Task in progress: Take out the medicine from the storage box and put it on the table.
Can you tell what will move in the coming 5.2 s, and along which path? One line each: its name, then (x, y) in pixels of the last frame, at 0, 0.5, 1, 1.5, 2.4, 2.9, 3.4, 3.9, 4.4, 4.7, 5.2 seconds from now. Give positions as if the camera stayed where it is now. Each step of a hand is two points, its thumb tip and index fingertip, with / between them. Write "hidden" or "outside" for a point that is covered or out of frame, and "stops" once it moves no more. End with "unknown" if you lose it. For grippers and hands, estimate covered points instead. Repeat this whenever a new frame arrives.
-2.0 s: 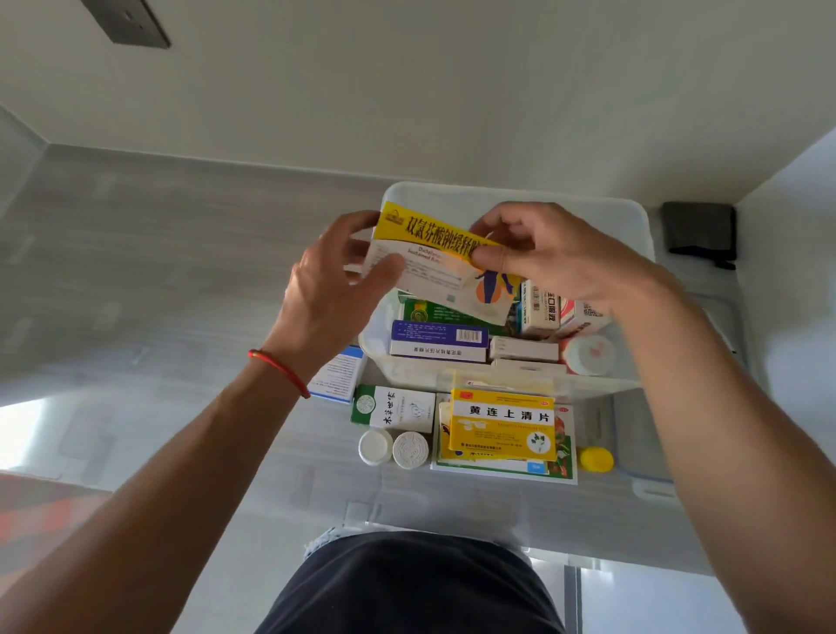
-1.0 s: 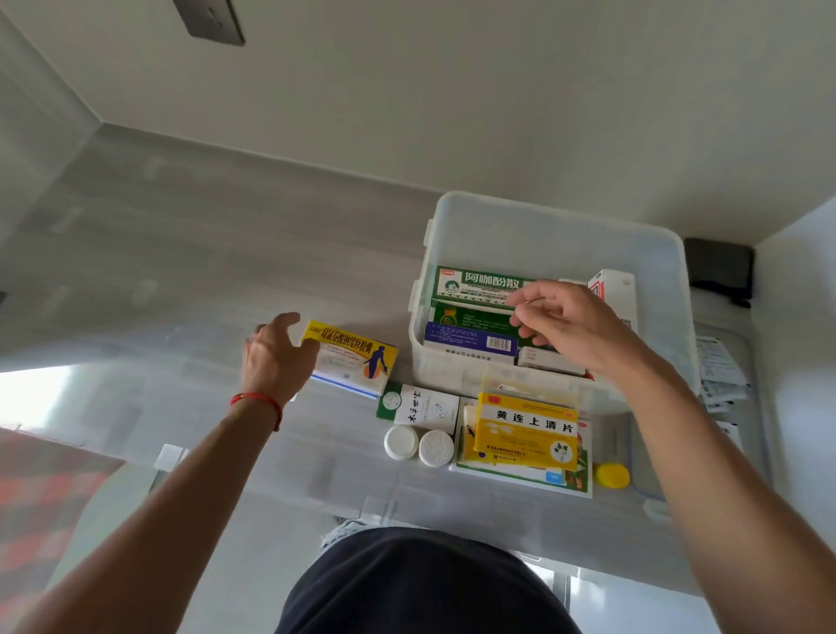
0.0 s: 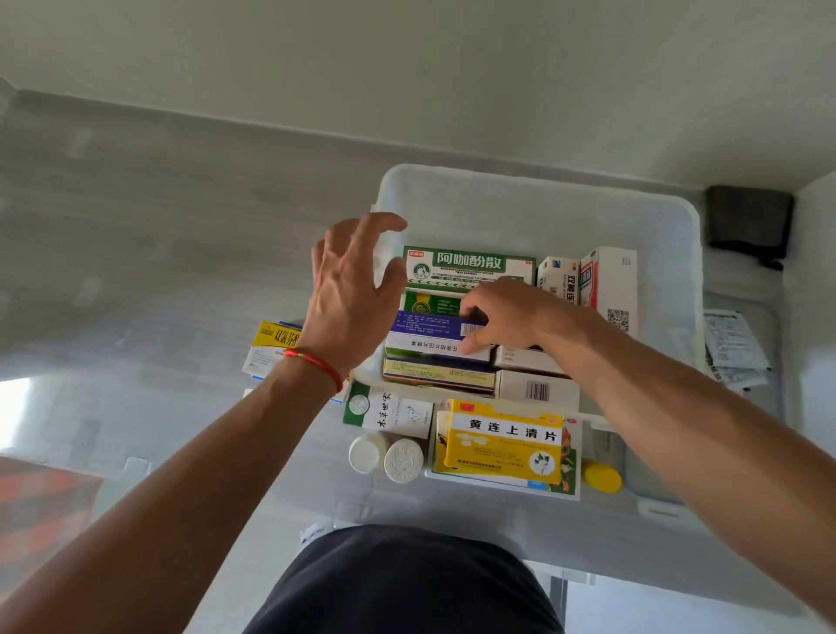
purple and white medicine box with landscape picture: (441, 327) (459, 282) (421, 272) (285, 340) (279, 350) stops
white, blue and green tablet box: (438, 348) (438, 348) (438, 348) (438, 346) (439, 344) (446, 304) (386, 245) (97, 401) outside outside outside
left hand: (393, 264)/(402, 225) (398, 252)/(401, 217) (322, 251)/(348, 253) (225, 323)/(248, 335) (344, 294)/(354, 279) (351, 297)/(346, 281) (364, 330)/(382, 304) outside outside outside outside
right hand: (459, 349)/(463, 325) (484, 276)/(478, 266) (481, 234)/(447, 222) (453, 292)/(444, 272) (455, 348)/(447, 337) (474, 275)/(457, 269) (453, 275)/(433, 276) (148, 342)/(149, 342) (1, 401)/(31, 381) outside (33, 393)/(22, 392)

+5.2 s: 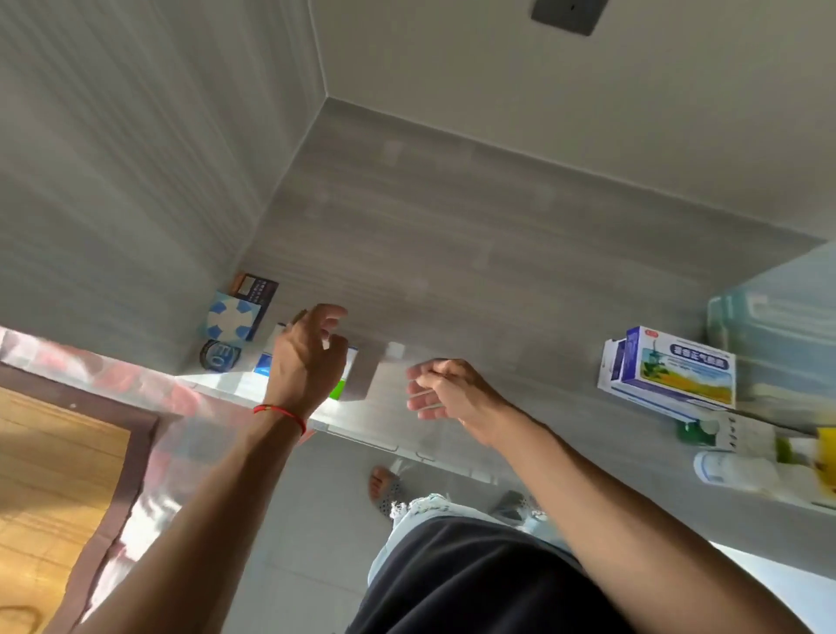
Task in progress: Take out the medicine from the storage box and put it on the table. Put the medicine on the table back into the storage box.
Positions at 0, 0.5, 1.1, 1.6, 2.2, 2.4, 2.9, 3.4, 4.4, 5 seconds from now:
left hand: (332, 340)/(344, 316) (714, 410)/(744, 397) (824, 434)/outside outside outside outside outside outside outside outside
right hand: (424, 380)/(409, 378) (779, 446)/(769, 432) outside outside outside outside outside outside outside outside

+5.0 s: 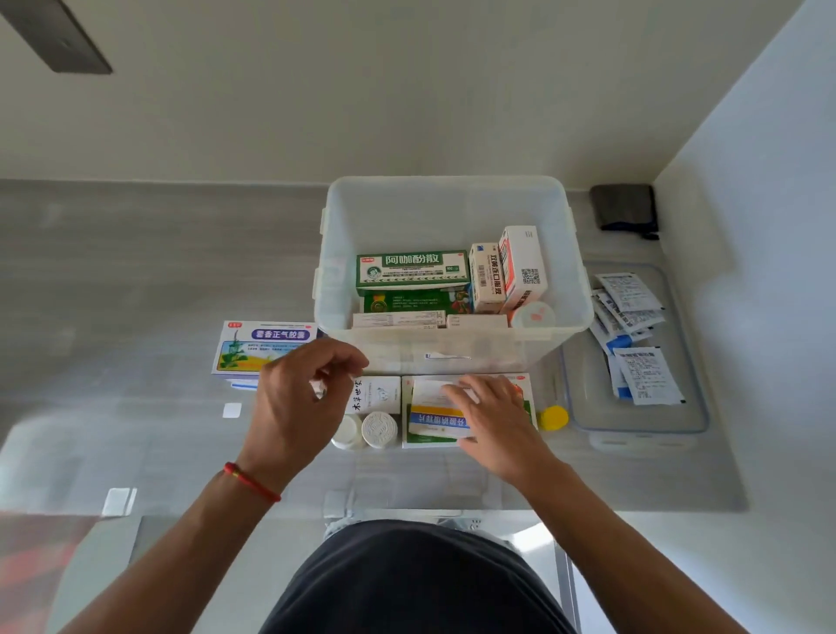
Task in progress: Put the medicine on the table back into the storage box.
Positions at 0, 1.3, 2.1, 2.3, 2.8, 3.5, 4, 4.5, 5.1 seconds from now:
yellow and white medicine box with blue figure: (294, 367) (294, 367) (294, 367) (294, 367) (294, 367) (294, 367) (297, 365) (228, 328) (443, 248)
purple and white medicine box with landscape picture: (264, 346) (264, 346) (271, 348) (227, 318) (381, 216) (376, 263) stops
flat white medicine box with blue and orange stripes: (457, 409) (403, 300) (378, 297) stops
left hand: (339, 369)/(360, 365) (320, 280)/(356, 264) (264, 381)/(265, 316) (228, 360)/(222, 293) (319, 243)/(304, 179) (262, 382)/(252, 329) (268, 396)/(283, 336) (229, 376)/(208, 306) (354, 267)/(337, 220)
right hand: (462, 435)/(446, 385) (428, 281)/(414, 271) (262, 383)/(251, 386) (274, 351)/(259, 346) (423, 215)/(440, 188) (417, 245)/(411, 233) (365, 289)/(351, 287) (376, 294)/(363, 292) (470, 241)/(475, 236)

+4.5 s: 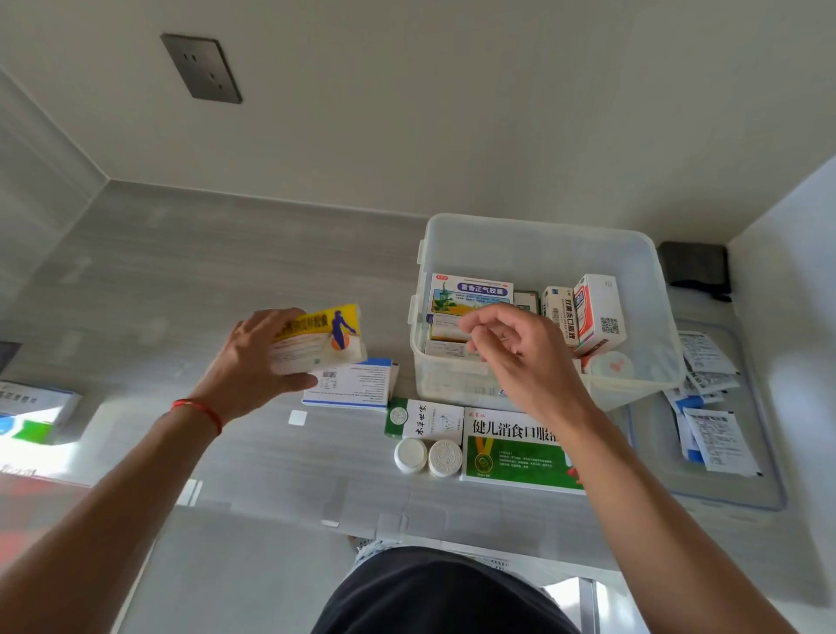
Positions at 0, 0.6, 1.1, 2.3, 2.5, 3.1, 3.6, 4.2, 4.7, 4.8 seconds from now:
yellow and white medicine box with blue figure: (316, 340) (530, 289) (475, 294) (520, 283) stops
white medicine box with blue edges and barcode: (349, 384) (349, 384) (349, 384) (496, 311) (481, 336) (466, 344) stops
white, blue and green tablet box: hidden hidden hidden (387, 385) (387, 385) (387, 385) (354, 378) (477, 255) (476, 289) (474, 290)
left hand: (312, 386)/(303, 317) (449, 298)/(438, 253) (351, 343)/(350, 325) (486, 347)/(497, 274) (487, 360)/(494, 309) (337, 319)/(350, 304) (347, 398)/(360, 345) (481, 299)/(475, 221) (438, 293)/(454, 273) (410, 327)/(425, 316)
right hand: (475, 327)/(462, 323) (560, 285)/(561, 280) (505, 306)/(502, 311) (583, 267)/(558, 270) (598, 284)/(578, 287) (487, 307)/(485, 308) (497, 296)/(499, 314) (598, 286)/(565, 292) (587, 287)/(561, 295) (581, 293)/(560, 302)

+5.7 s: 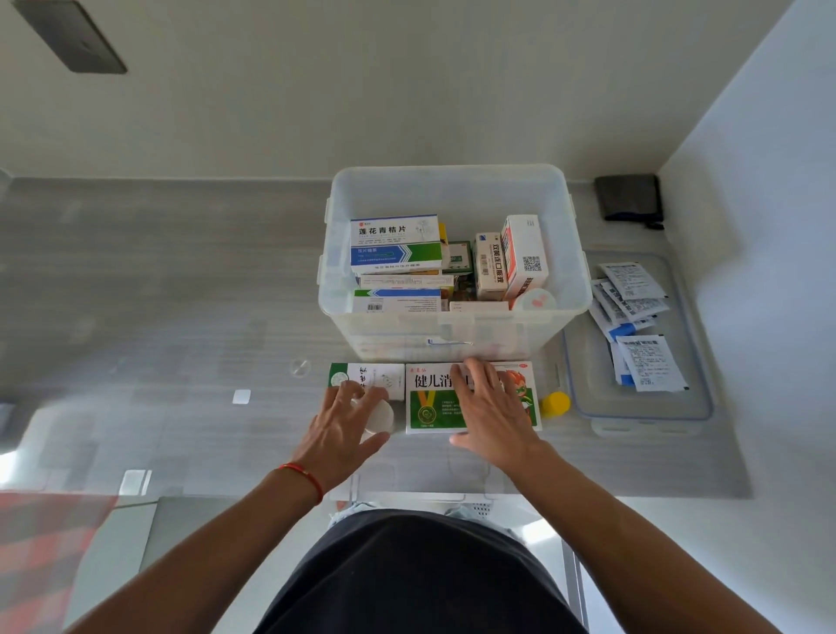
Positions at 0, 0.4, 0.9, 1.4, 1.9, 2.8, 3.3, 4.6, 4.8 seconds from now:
large green and white box with cartoon: (470, 396) (470, 396) (470, 396) (464, 393) (461, 389) (527, 219) (432, 290) stops
small yellow-capped bottle: (555, 404) (555, 404) (555, 404) (555, 404) (555, 404) (555, 404) (555, 404) (501, 235) (475, 228)
white pill bottle: (342, 413) (342, 413) (342, 413) (342, 413) (342, 413) (342, 413) (342, 413) (371, 407) (376, 405)
white pill bottle with tan label: (379, 417) (379, 417) (379, 417) (379, 417) (379, 417) (379, 417) (379, 417) (376, 415) (418, 388)
left hand: (386, 433)/(382, 400) (387, 434)/(383, 395) (429, 427)/(434, 378) (444, 440)/(461, 371) (455, 435)/(466, 358) (488, 300)/(491, 158) (425, 318)/(440, 256) (375, 435)/(381, 394) (414, 421)/(411, 365)
right hand: (450, 440)/(457, 370) (446, 446)/(451, 376) (464, 447)/(480, 372) (502, 394)/(517, 370) (503, 382)/(531, 353) (688, 211)/(647, 203) (545, 261)/(532, 250) (501, 224)/(504, 215) (476, 222)/(475, 209)

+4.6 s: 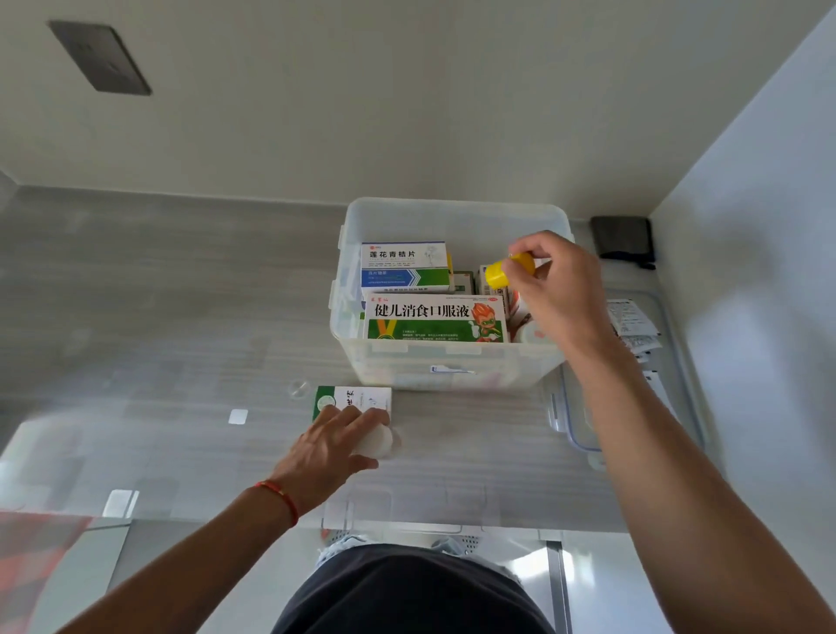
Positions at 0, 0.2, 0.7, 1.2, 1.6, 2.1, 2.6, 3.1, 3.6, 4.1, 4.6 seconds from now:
small yellow-capped bottle: (509, 271) (482, 262) (473, 262) (465, 262) stops
white pill bottle: (376, 433) (385, 433) (449, 300) (487, 257) (476, 274) stops
white pill bottle with tan label: (378, 441) (428, 417) (476, 259) (547, 258) (526, 263) (508, 292) stops
small white box with green end: (353, 401) (353, 401) (353, 401) (353, 401) (353, 401) (353, 401) (353, 401) (354, 406) (411, 428) (402, 311) (408, 308)
left hand: (375, 462)/(383, 419) (422, 450)/(422, 394) (476, 287)/(473, 230) (479, 268)/(493, 237) (442, 292)/(453, 270) (444, 292)/(453, 280) (439, 267)/(455, 270) (336, 429)/(327, 401) (355, 427)/(368, 420) (374, 282)/(365, 251) (571, 350)/(597, 338)
right hand: (509, 260)/(512, 251) (483, 256)/(482, 243) (473, 294)/(470, 224) (524, 268)/(559, 244) (517, 272)/(538, 236) (508, 315)/(511, 280) (627, 336)/(615, 319) (393, 432)/(388, 401) (462, 437)/(439, 404) (478, 300)/(458, 279) (683, 391)/(676, 375)

